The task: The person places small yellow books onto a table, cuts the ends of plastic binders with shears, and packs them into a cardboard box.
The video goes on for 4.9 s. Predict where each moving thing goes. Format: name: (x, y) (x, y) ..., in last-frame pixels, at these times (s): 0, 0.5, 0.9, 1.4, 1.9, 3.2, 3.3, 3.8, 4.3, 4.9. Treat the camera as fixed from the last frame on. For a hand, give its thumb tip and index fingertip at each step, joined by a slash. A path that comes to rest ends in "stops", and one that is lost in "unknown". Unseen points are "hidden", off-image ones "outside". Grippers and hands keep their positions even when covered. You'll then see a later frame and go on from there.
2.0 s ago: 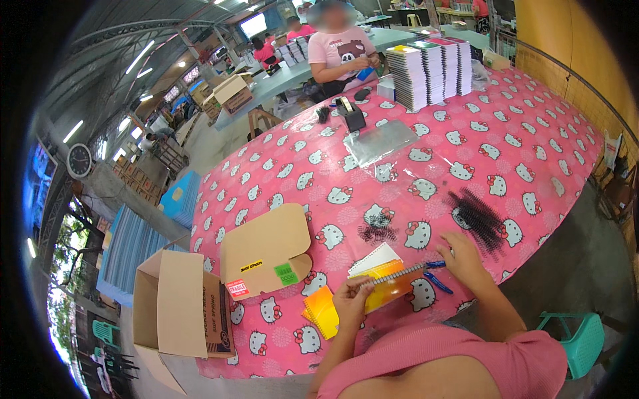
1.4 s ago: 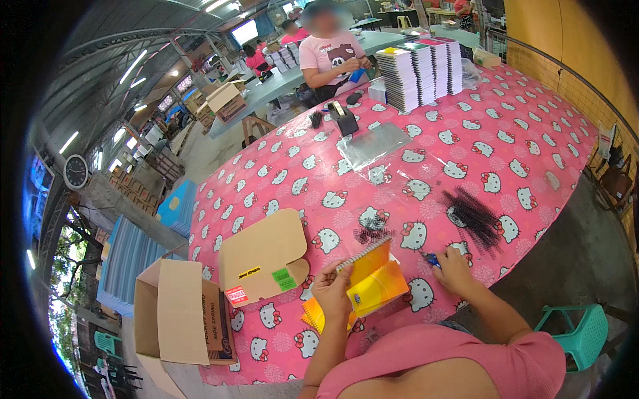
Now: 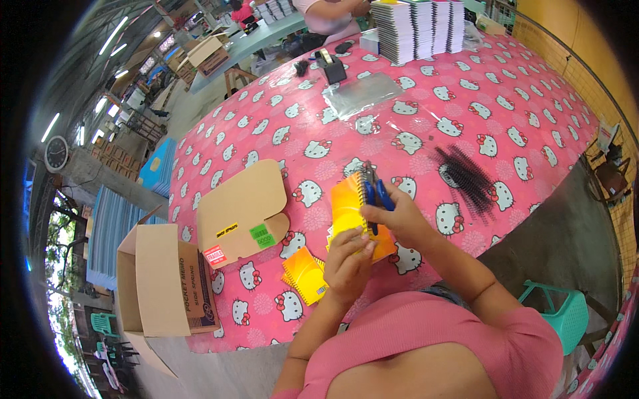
blue-handled cutting pliers: (375, 192) (367, 215) (352, 212) (357, 214) (357, 215) (412, 219) (411, 216) (420, 231) stops
small yellow notebook: (348, 204) (358, 249) (347, 268) (347, 270) (347, 271) (308, 275) stops
small yellow notebook: (380, 244) (380, 244) (380, 244) (380, 244) (380, 244) (380, 244) (380, 244) (350, 244) (327, 259) (328, 259)
left hand: (368, 240)/(364, 241) (347, 219)/(338, 186) (339, 230)/(338, 195) (341, 229)/(341, 197) (345, 233)/(343, 202) (335, 201)/(322, 186) (343, 198)/(324, 180) (335, 241)/(322, 225) (358, 252)/(341, 229) (365, 238)/(362, 234)
right hand: (367, 204)/(367, 196) (363, 231)/(360, 217) (364, 221)/(357, 191) (371, 220)/(370, 192) (374, 217)/(366, 189) (408, 233)/(420, 210) (403, 228)/(412, 207) (382, 230)/(387, 219) (374, 244)/(376, 231) (456, 186)/(467, 173)

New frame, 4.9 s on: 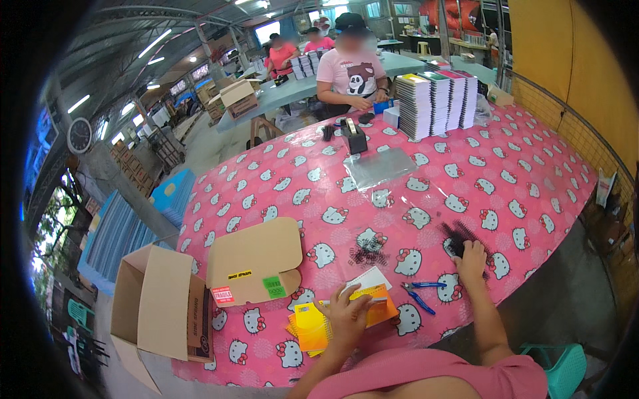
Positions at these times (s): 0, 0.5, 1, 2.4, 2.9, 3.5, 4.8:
small yellow notebook: (363, 304) (377, 295) (363, 302) (339, 333) (340, 335) (347, 319) (363, 316)
black plastic spiral coil: hidden (457, 233) (401, 281) (388, 297) (397, 297) (374, 298) (351, 300)
left hand: (370, 301)/(368, 297) (370, 303)/(368, 299) (377, 306)/(371, 302) (376, 303)/(373, 295) (375, 306)/(370, 299) (374, 305)/(368, 287) (347, 306)/(343, 296)
right hand: (456, 257)/(466, 245) (457, 250)/(462, 245) (405, 284)/(404, 279) (388, 298)/(390, 291) (396, 288)/(402, 283) (384, 309)/(386, 298) (360, 318)/(367, 305)

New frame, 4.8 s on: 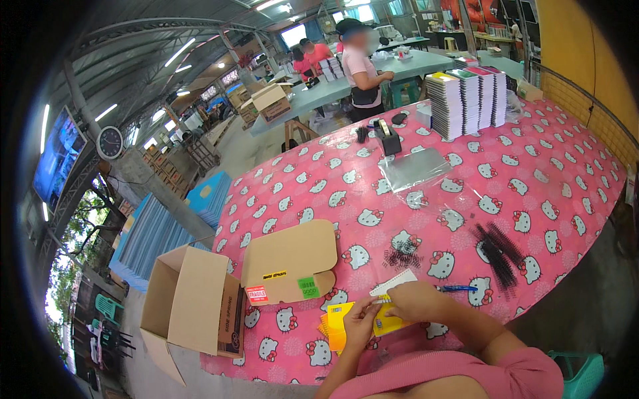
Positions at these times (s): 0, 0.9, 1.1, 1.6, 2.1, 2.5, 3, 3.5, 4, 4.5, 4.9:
blue-handled cutting pliers: (452, 289) (452, 289) (449, 290) (413, 281) (405, 296) (435, 269) (420, 288) (410, 270) (410, 269) (413, 267) (417, 270)
small yellow notebook: (389, 317) (419, 292) (428, 286) (389, 260) (401, 257) (421, 277) (414, 305) (386, 310) (391, 305) (399, 302) (398, 302)
black plastic spiral coil: (384, 299) (401, 288) (401, 276) (395, 251) (398, 255) (417, 275) (408, 305) (390, 315) (391, 312) (397, 307) (397, 306)
left hand: (380, 306)/(377, 295) (380, 301)/(376, 293) (382, 290)/(377, 284) (380, 272)/(376, 264) (379, 279)/(379, 273) (415, 310)/(412, 310) (399, 287)/(398, 265) (384, 285)/(389, 263) (383, 284)/(386, 262) (386, 282)/(385, 260) (387, 280)/(385, 261)
right hand: (391, 318)/(399, 305) (441, 279)/(450, 254) (451, 298)/(462, 276) (419, 292)/(420, 268) (410, 290)/(401, 305) (417, 281)/(414, 278) (404, 306)/(403, 295) (413, 282)/(412, 255) (413, 282)/(416, 255) (418, 277)/(420, 250) (412, 279)/(422, 268)

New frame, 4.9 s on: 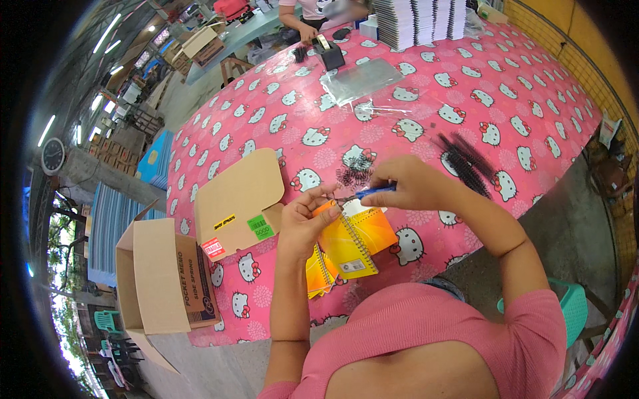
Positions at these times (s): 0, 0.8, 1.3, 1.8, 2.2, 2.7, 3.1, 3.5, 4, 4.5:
blue-handled cutting pliers: (370, 192) (425, 201) stops
small yellow notebook: (345, 243) (371, 178) (387, 130) (326, 226) (313, 263) (308, 264) stops
small yellow notebook: (374, 229) (374, 229) (374, 229) (374, 229) (374, 229) (374, 229) (365, 234) (367, 232) (356, 235) (360, 234)
black plastic spiral coil: (356, 237) (363, 171) (370, 134) hidden hidden hidden hidden hidden hidden hidden
left hand: (339, 208)/(333, 185) (327, 168)/(325, 160) (328, 182)/(325, 174) (294, 232)/(285, 224) (295, 258)/(282, 255) (290, 258)/(277, 250) (289, 250)/(267, 244) (315, 242)/(290, 229) (353, 241)/(333, 221) (355, 236)/(353, 231)
right hand: (368, 203)/(378, 189) (374, 200)/(375, 180) (386, 156)/(386, 141) (341, 266)/(324, 248) (361, 248)/(354, 223) (370, 181)/(374, 149) (373, 224)/(376, 206) (379, 220)/(384, 206) (359, 233)/(364, 225) (410, 197)/(416, 182)

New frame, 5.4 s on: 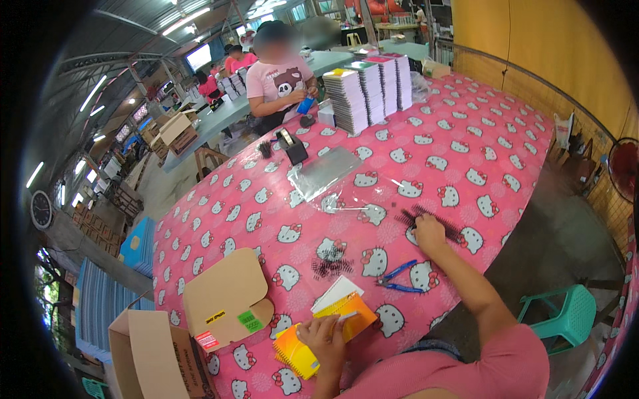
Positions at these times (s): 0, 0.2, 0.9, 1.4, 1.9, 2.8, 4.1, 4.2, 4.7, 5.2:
black plastic spiral coil: hidden hidden hidden hidden (421, 220) (362, 305) (352, 315) stops
right hand: (415, 230)/(420, 223) (416, 230)/(421, 224) (413, 228)/(419, 216) (424, 221)/(431, 216) (425, 218)/(430, 215) (357, 307)/(359, 304) (355, 317)/(357, 307) (356, 315)/(358, 308) (358, 316)/(358, 309) (361, 315)/(359, 303)

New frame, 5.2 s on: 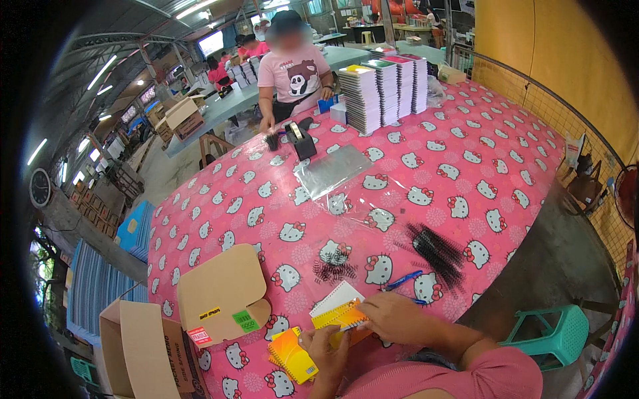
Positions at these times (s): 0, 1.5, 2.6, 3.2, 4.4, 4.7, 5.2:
blue-handled cutting pliers: (401, 285) (401, 285) (401, 285) (394, 289) (347, 330) (349, 296) (346, 316)
small yellow notebook: (344, 329) (336, 337) (338, 336) (347, 307) (300, 293) (327, 310) (344, 344)
black plastic spiral coil: (352, 324) (338, 331) (331, 324) (342, 301) (304, 288) (338, 301) (357, 337)
left hand: (348, 334)/(337, 328) (337, 337)/(327, 326) (324, 332)/(320, 323) (324, 320)/(316, 317) (306, 318)/(304, 321) (356, 337)/(353, 336) (327, 315)/(323, 299)
right hand: (362, 326)/(361, 314) (349, 342)/(354, 329) (341, 338)/(341, 320) (394, 297)/(398, 277) (339, 319)/(337, 327) (340, 307)/(340, 299) (341, 333)/(338, 319)

